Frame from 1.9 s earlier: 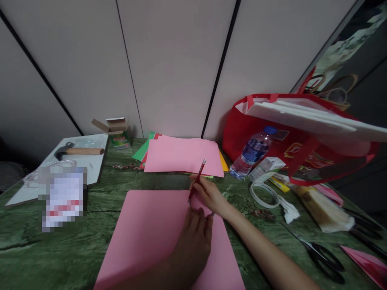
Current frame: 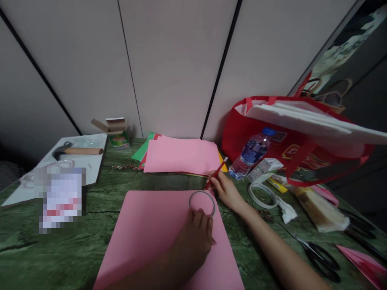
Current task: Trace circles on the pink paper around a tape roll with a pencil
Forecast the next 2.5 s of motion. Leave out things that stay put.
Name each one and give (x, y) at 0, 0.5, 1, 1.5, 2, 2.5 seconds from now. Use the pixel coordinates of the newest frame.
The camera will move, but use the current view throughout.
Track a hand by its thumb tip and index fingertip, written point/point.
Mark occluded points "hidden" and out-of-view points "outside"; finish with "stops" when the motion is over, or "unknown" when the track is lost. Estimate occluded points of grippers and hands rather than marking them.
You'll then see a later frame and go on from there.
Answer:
red pencil: (216, 174) (231, 190) (240, 207) (245, 211) (243, 211) (246, 214)
left hand: (214, 239)/(209, 217) (215, 244)/(209, 217) (213, 247)/(209, 217) (200, 219)/(211, 220) (192, 209)/(209, 219) (199, 208)/(216, 213)
right hand: (211, 177)/(208, 176) (224, 191)/(221, 191) (233, 208)/(228, 207) (238, 208)/(235, 208) (236, 206)/(231, 205) (236, 209)/(234, 210)

